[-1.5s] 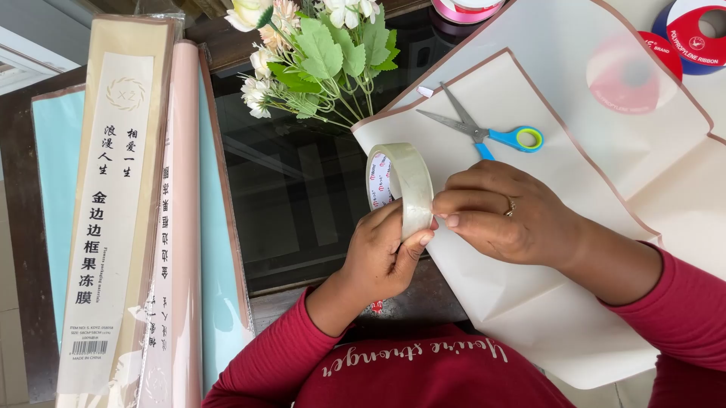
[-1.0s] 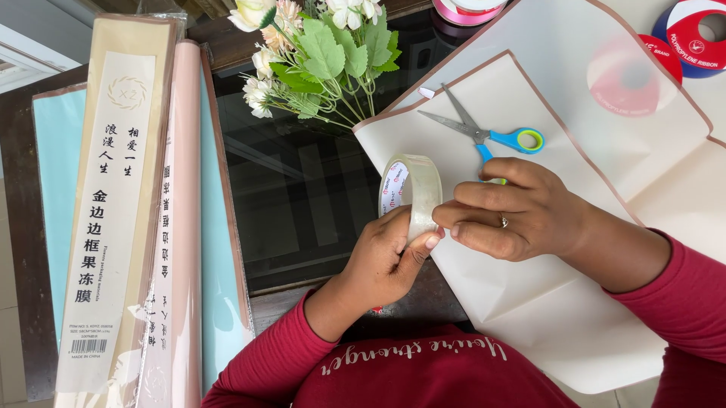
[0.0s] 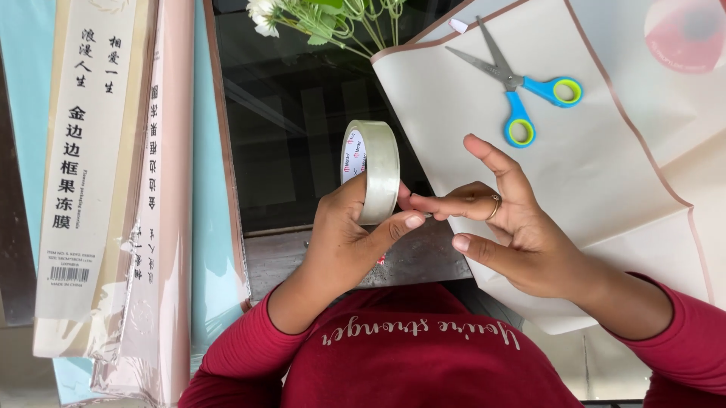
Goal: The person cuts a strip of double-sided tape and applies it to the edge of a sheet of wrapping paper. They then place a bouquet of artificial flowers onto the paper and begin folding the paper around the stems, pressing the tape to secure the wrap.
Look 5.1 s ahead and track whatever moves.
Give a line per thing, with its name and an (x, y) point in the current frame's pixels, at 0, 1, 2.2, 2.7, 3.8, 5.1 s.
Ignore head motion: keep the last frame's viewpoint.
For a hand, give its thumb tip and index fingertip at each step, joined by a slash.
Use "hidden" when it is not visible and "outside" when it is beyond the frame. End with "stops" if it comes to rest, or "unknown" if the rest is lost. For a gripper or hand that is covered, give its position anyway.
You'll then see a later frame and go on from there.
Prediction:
wide clear tape roll: (370, 171) (329, 237) (350, 226) (353, 213) (376, 183) (383, 176)
left hand: (418, 217)/(407, 198) (377, 280)/(372, 265) (348, 261)/(384, 259) (346, 247)/(386, 254) (382, 232)/(404, 238) (378, 219)/(399, 226)
right hand: (458, 240)/(470, 142) (417, 244)/(415, 249) (422, 260)/(409, 264) (409, 242)/(415, 248) (404, 215)/(416, 159) (397, 209)/(420, 158)

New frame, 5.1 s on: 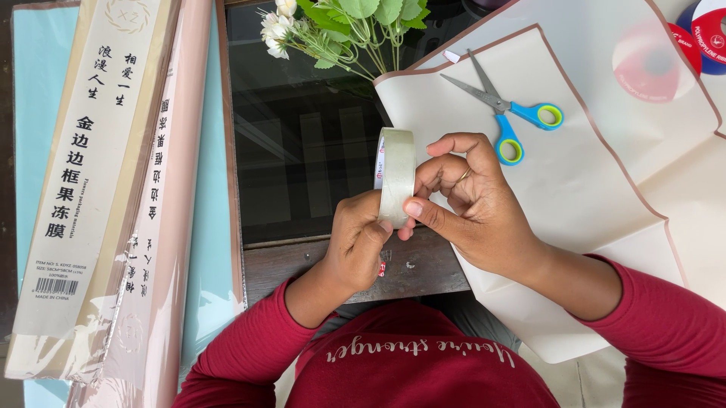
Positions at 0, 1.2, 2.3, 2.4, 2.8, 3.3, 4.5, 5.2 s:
wide clear tape roll: (395, 177) (395, 180) (396, 177) (397, 183) (398, 198) (375, 163) (366, 177) (337, 183)
blue-handled scissors: (503, 108) (503, 108) (503, 108) (503, 108) (503, 108) (501, 105) (513, 92) (472, 220)
left hand: (389, 219)/(408, 228) (383, 226)/(403, 238) (397, 210)/(410, 224) (397, 213)/(409, 229) (389, 225)/(410, 219) (407, 214)/(415, 186) (419, 212)/(408, 189) (400, 205)/(389, 191)
right hand: (409, 208)/(432, 159) (406, 218)/(429, 165) (438, 181)/(405, 213) (406, 187)/(415, 209) (379, 265)/(405, 218) (525, 135)/(525, 130) (519, 136)/(523, 93) (485, 268)/(493, 211)

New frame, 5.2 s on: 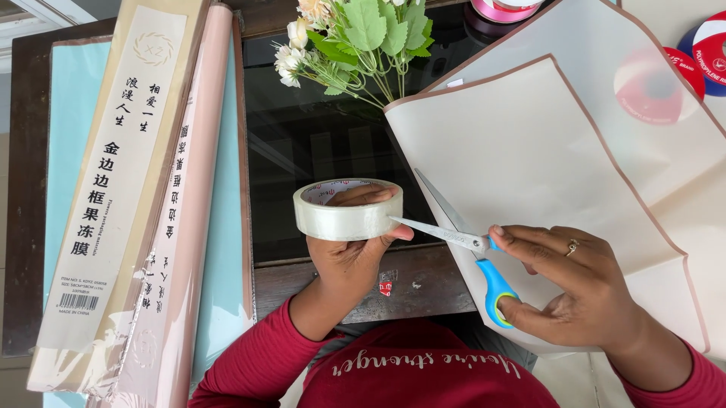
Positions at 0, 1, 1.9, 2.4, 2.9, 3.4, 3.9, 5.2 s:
wide clear tape roll: (348, 209) (349, 218) (352, 208) (351, 204) (371, 215) (379, 200) (383, 199) (396, 198)
blue-handled scissors: (481, 244) (471, 271) (464, 256) (467, 262) (471, 264) (497, 155) stops
left hand: (409, 230)/(399, 216) (412, 228)/(390, 202) (410, 218)/(390, 192) (402, 233)/(387, 198) (423, 246)/(427, 239) (407, 232)/(412, 212) (426, 247)/(424, 222) (430, 241)/(428, 227)
right hand: (495, 291)/(502, 236) (489, 324)/(485, 267) (470, 307)/(479, 250) (488, 310)/(484, 257) (488, 312)/(489, 259) (509, 199)/(515, 166) (455, 206)/(453, 168) (444, 219)/(494, 224)

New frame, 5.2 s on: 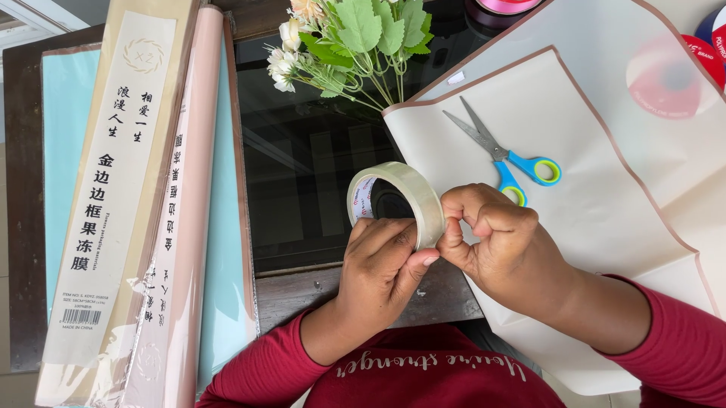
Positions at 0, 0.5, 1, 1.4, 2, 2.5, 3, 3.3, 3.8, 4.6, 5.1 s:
wide clear tape roll: (395, 206) (399, 207) (414, 225) (415, 234) (416, 232) (408, 218) (412, 221) (414, 225) (420, 230) (348, 180) (345, 184)
left hand: (431, 252)/(429, 235) (416, 243)/(429, 240) (422, 246)/(402, 269) (420, 247)/(405, 270) (412, 245)/(397, 270) (413, 242)/(407, 254) (413, 248)/(408, 255) (410, 249)/(404, 263) (418, 251)/(414, 259) (419, 172)/(389, 167) (448, 214)/(457, 205)
right hand: (445, 226)/(498, 233) (446, 233)/(439, 216) (460, 216)/(451, 236) (469, 214)/(453, 237) (445, 255)/(442, 234) (443, 231)/(442, 234) (447, 221)/(446, 224) (449, 227)/(449, 227) (444, 253)/(432, 224) (536, 1)/outside outside

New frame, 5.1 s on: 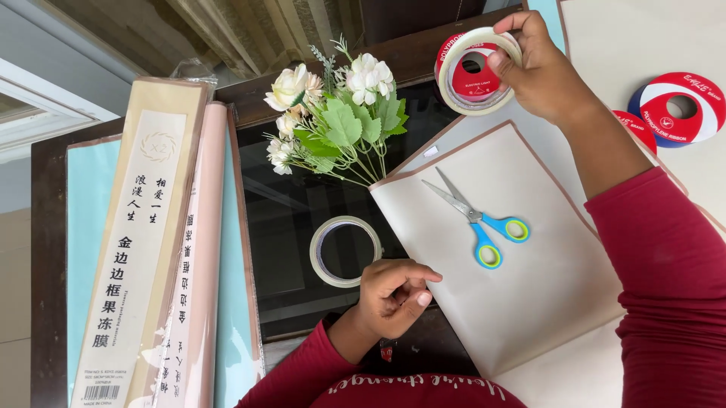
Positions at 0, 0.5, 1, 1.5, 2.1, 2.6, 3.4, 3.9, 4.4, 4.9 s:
narrow clear tape roll: (478, 76) (484, 67) (545, 98) (432, 246) (395, 215) (425, 182) (380, 302) (367, 310) stops
white double-sided tape roll: (480, 66) (478, 79) (472, 50) (472, 50) (490, 49) (540, 167) (501, 222) (469, 251) (498, 288) (522, 259)
left hand: (429, 289)/(437, 280) (415, 296)/(424, 273) (425, 289)/(427, 272) (404, 245)/(395, 215) (357, 198)/(365, 172) (396, 175)/(401, 147) (358, 301)/(356, 286) (352, 303)/(329, 285) (524, 358)/(500, 332) (546, 326)/(545, 313)
right hand: (491, 55)/(497, 32) (501, 45)/(501, 31) (550, 68)/(570, 49) (442, 232)/(469, 227) (506, 50)/(508, 37) (601, 130)/(579, 124) (545, 224)/(537, 204) (532, 271)/(499, 236) (546, 314)/(515, 245) (571, 321)/(562, 189)

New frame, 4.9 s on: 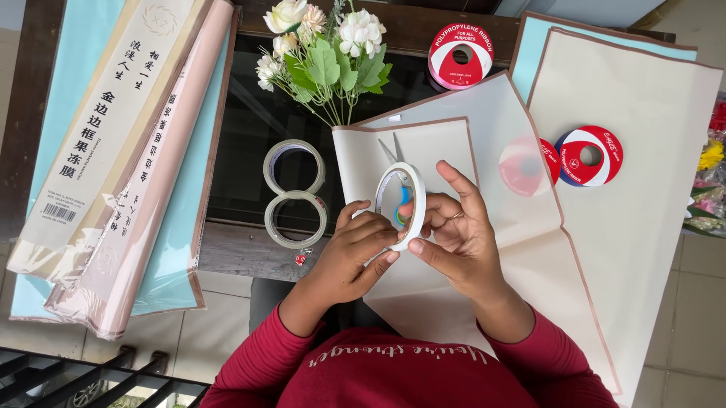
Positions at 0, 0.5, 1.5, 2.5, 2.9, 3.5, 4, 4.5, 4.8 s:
white double-sided tape roll: (400, 205) (390, 194) (348, 203) (361, 182) (360, 188) (356, 197) (344, 187) stops
left hand: (397, 251)/(403, 246) (389, 233)/(399, 196) (376, 229)/(375, 222) (360, 213)/(369, 215) (358, 211)/(368, 210) (351, 238)/(361, 235) (351, 232)/(359, 226) (349, 237)/(358, 234) (346, 237)/(355, 235)
right hand: (407, 248)/(441, 166) (408, 238)/(442, 162) (386, 221)/(382, 208) (376, 222)/(378, 218) (370, 216)/(366, 205) (372, 223)/(369, 204) (365, 216)/(375, 196) (371, 214)/(370, 198) (360, 227)/(365, 215)

